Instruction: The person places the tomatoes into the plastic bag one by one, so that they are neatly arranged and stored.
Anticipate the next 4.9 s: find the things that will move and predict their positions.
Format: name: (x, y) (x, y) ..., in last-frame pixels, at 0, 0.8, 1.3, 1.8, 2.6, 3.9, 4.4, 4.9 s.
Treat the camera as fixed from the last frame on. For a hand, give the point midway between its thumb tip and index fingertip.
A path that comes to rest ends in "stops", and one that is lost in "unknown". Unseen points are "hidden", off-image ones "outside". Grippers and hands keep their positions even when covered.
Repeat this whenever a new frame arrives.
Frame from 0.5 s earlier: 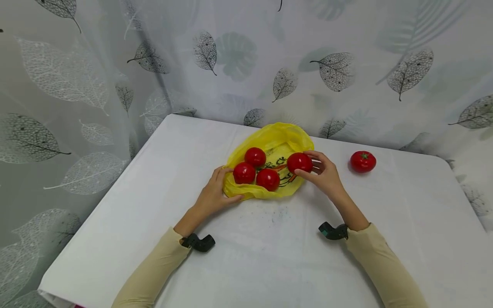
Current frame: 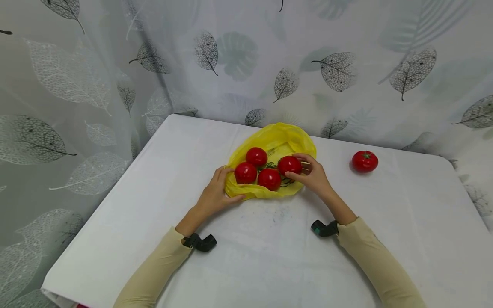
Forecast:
right hand: (292, 163) (286, 164) (287, 165) (289, 165) (304, 164) (358, 165) (376, 162) (377, 158)

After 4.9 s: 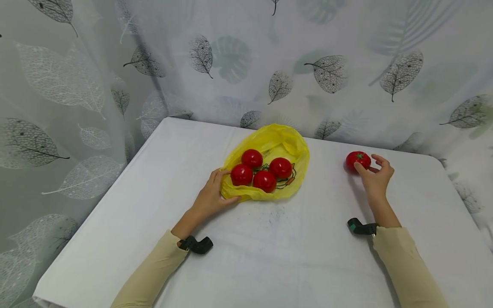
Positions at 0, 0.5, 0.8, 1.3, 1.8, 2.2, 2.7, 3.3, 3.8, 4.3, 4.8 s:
red tomato with green stem: (358, 162) (358, 161) (358, 161) (355, 163) (343, 160) (332, 157) (315, 153) (294, 150) (281, 146) (274, 147) (271, 150)
right hand: (369, 158) (365, 156) (365, 156) (362, 157) (350, 155) (338, 152) (322, 147) (301, 145) (287, 142) (279, 143) (275, 146)

